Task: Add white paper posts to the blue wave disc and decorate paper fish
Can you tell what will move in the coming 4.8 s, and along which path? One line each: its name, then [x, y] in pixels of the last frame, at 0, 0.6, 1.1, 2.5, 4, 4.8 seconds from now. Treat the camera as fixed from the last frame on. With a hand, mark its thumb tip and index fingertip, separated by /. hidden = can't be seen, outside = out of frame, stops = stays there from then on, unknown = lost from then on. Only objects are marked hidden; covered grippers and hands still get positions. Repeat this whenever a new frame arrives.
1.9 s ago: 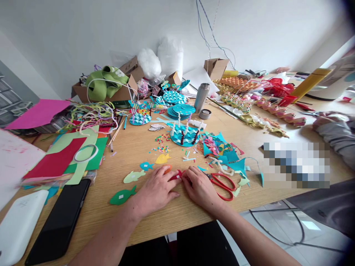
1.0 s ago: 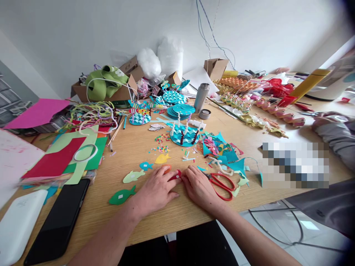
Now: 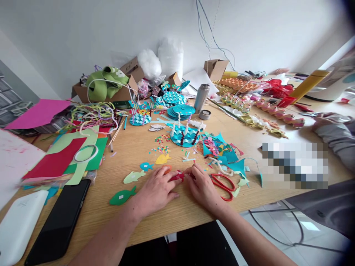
pink paper fish: hidden hidden hidden [153, 195] [159, 189] [158, 188]
small white tape backing square: [186, 174] [225, 147] hidden hidden hidden hidden
left hand: [179, 196]/[184, 181] [177, 195]/[182, 181] [178, 195]/[182, 181] [159, 166]/[168, 162] [159, 207]/[162, 193] [160, 207]/[164, 192]
right hand: [187, 174]/[186, 179] [225, 150]/[222, 151] [226, 155]/[218, 154] [190, 176]/[187, 179] [166, 191]/[166, 198] [165, 189]/[166, 199]

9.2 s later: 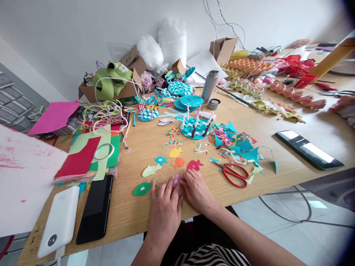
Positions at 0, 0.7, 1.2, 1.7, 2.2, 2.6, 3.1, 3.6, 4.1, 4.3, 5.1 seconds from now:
left hand: [179, 195]/[183, 183] [179, 195]/[182, 183] [179, 195]/[183, 185] [179, 195]/[182, 184] [178, 195]/[180, 184] [177, 194]/[180, 185] [178, 196]/[181, 187] [177, 197]/[182, 191] [166, 188]/[168, 180] [153, 170]/[156, 166] [158, 165]/[159, 161]
right hand: [183, 178]/[182, 185] [181, 178]/[182, 185] [182, 180]/[182, 187] [212, 162]/[211, 167] [256, 142]/[249, 143] [257, 141]/[247, 136] [233, 153]/[225, 147] [214, 167]/[212, 172] [203, 171]/[202, 175] stops

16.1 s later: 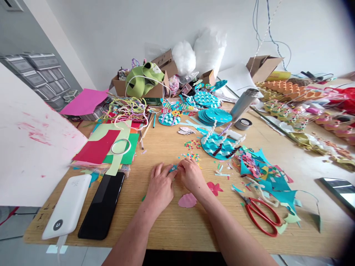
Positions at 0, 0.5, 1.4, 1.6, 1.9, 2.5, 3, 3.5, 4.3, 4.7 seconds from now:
right hand: [182, 167]/[178, 171] [181, 168]/[178, 173] [180, 168]/[178, 172] [180, 168]/[178, 172] [180, 168]/[178, 172] [180, 167]/[177, 172] [180, 167]/[178, 171] [184, 165]/[177, 162] [182, 168]/[179, 172] [181, 168]/[179, 173]

